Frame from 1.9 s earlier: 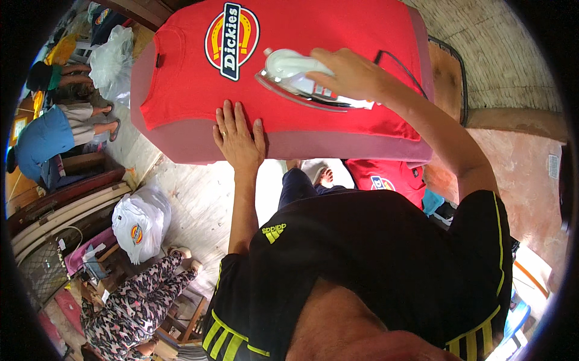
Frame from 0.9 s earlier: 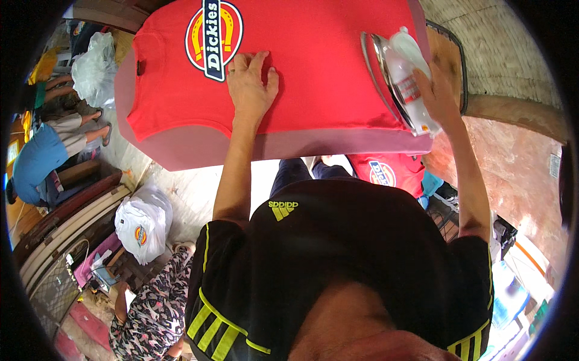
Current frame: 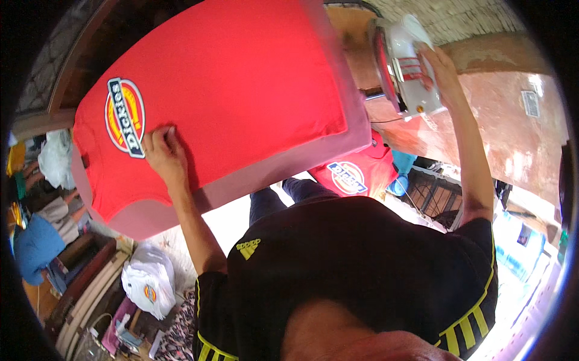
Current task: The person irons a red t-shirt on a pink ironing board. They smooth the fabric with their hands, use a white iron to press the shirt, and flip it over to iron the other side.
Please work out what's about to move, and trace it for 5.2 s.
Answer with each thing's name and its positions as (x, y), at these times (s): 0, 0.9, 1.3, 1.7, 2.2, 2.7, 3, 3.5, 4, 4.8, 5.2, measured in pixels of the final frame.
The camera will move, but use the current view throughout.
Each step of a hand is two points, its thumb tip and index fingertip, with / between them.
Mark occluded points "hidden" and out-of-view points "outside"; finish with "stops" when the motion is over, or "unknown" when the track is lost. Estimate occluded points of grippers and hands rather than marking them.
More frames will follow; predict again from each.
white iron: (407, 69) (376, 50) (381, 57) stops
red sleeveless Dickies t-shirt: (201, 95) (201, 95) (201, 95) (201, 95) (201, 95) (201, 95) (205, 103) (195, 86) (187, 86) (181, 102) (181, 102)
left hand: (172, 130)/(169, 129) (183, 173)/(173, 169) (188, 160)/(183, 157) (218, 218)/(215, 209) (229, 169)/(209, 151) (321, 90)/(331, 84) (324, 89)/(329, 81) (267, 116)/(251, 98) (264, 116)/(249, 97) (221, 162)/(194, 146) (135, 204)/(122, 193)
right hand: (422, 47)/(419, 56) (374, 35)/(395, 11) (329, 61)/(338, 32) (288, 102)/(283, 76) (344, 129)/(351, 103) (340, 112)/(344, 108) (329, 100)/(329, 94) (332, 139)/(314, 112) (314, 121)/(303, 97) (342, 126)/(336, 110) (350, 128)/(344, 112)

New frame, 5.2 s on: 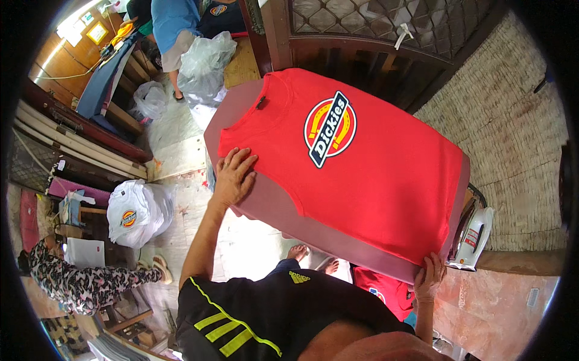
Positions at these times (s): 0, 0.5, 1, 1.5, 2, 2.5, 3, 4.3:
red sleeveless Dickies t-shirt: (371, 164) (365, 164) (372, 191) (350, 233) (359, 196) (372, 198) (362, 200) (356, 213)
left hand: (253, 176)/(256, 158) (232, 154)/(241, 145) (212, 157)/(219, 149) (205, 215)/(208, 207) (273, 118)/(268, 108) (324, 126)/(319, 114) (251, 104)/(245, 99) (389, 170)/(395, 160)
right hand: (423, 270)/(428, 258) (440, 262)/(441, 255) (455, 277)/(456, 271) (420, 312)/(421, 307) (410, 235)/(424, 227) (409, 230)/(423, 227) (423, 235)/(433, 230) (436, 265)/(439, 265)

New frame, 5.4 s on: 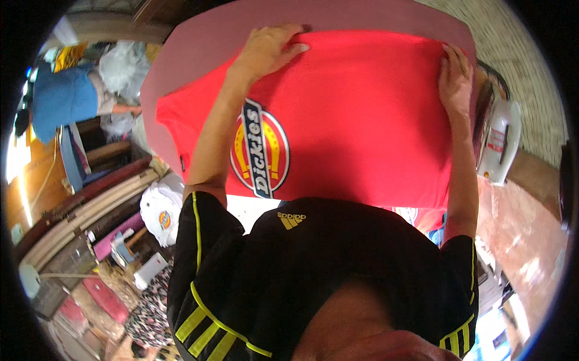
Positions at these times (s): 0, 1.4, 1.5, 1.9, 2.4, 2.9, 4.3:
white iron: (498, 140) (498, 140) (498, 140) (498, 140) (498, 140) (498, 140) (481, 190)
red sleeveless Dickies t-shirt: (330, 131) (349, 115) (349, 116) (351, 122) (357, 131) (342, 119) (342, 119)
left hand: (311, 42)/(309, 29) (189, 94)/(191, 85) (185, 92)/(187, 85) (179, 91)/(178, 81) (182, 96)/(174, 89) (265, 82)/(247, 58) (442, 74)/(444, 47)
right hand: (447, 61)/(447, 45) (276, 48)/(275, 43) (276, 49)/(275, 43) (285, 38)/(275, 36) (288, 35)/(288, 32) (307, 59)/(296, 46) (497, 189)/(499, 182)

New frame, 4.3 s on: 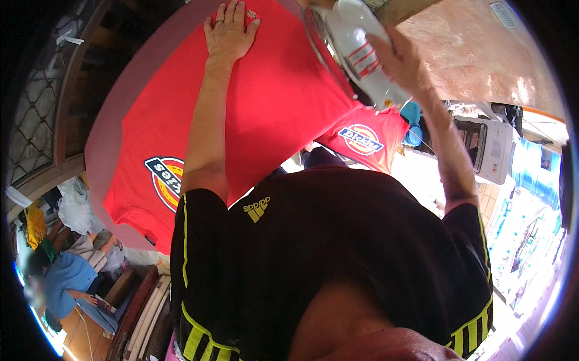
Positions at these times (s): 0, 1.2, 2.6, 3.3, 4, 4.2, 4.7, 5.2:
white iron: (356, 54) (306, 45) (240, 18) (194, 56) (155, 92) (175, 77) (208, 44) (298, 27)
left hand: (255, 21)/(240, 4) (228, 25)/(212, 12) (190, 67)/(162, 63) (143, 103)/(134, 98) (126, 123)/(124, 121) (126, 124)/(117, 120) (168, 89)/(143, 86) (201, 64)/(173, 54)
right hand: (369, 36)/(370, 31) (313, 29)/(313, 8) outside (174, 52)/(188, 38) (137, 98)/(143, 82) (158, 78)/(163, 60) (187, 38)/(194, 21) (302, 6)/(307, 1)

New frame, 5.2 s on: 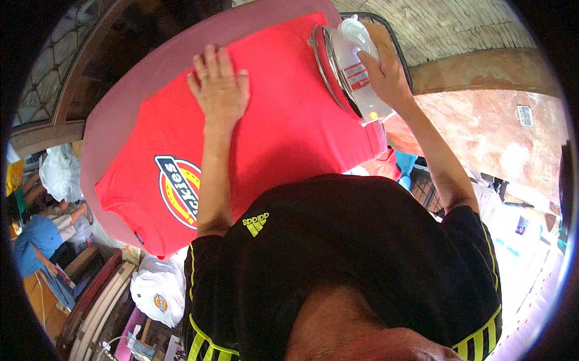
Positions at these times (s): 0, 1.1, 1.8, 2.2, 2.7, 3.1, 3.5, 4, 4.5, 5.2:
white iron: (351, 72) (260, 60) (144, 114) (111, 162) (103, 176) (105, 185) (107, 184) (106, 168) (136, 62) (144, 116)
left hand: (244, 71)/(219, 49) (242, 97)/(210, 81) (98, 178)/(100, 177) (102, 177)/(99, 177) (108, 195)/(104, 198) (107, 198)/(103, 200) (108, 196)/(103, 199) (106, 199)/(100, 200) (336, 106)/(320, 72) (176, 177)/(162, 175)
right hand: (362, 55)/(366, 50) (253, 47)/(261, 38) (142, 103)/(136, 93) (98, 160)/(100, 141) (88, 181)/(88, 161) (87, 191)/(87, 171) (88, 190)/(88, 169) (85, 177)/(88, 156) (94, 61)/(109, 39) (134, 114)/(129, 99)

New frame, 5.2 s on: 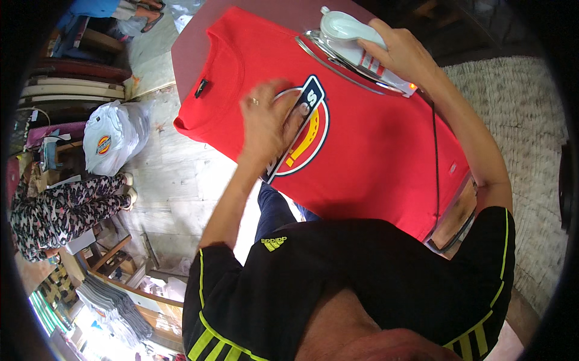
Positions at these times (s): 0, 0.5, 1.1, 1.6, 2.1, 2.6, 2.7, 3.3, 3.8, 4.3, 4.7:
white iron: (356, 54) (265, 22) (270, 21) (230, 24) (244, 36) (407, 91) (427, 117) (377, 123) (352, 188) (398, 142) (343, 197)
left hand: (302, 111)/(296, 94) (217, 32)/(213, 36) (215, 31)/(213, 31) (217, 85)/(215, 79) (260, 106)/(258, 97) (402, 194)/(415, 171) (400, 230)/(416, 216) (307, 131)/(304, 107) (310, 131)/(309, 96) (314, 138)/(315, 100) (313, 136)/(313, 97)
right hand: (360, 44)/(367, 32) (254, 1)/outside (270, 9)/(279, 2) (229, 13)/(244, 1) (229, 23)/(245, 11) (409, 25)/(415, 40) (431, 66)/(434, 78) (390, 101)/(397, 99) (365, 195)/(375, 194) (433, 97)/(436, 106) (348, 207)/(361, 209)

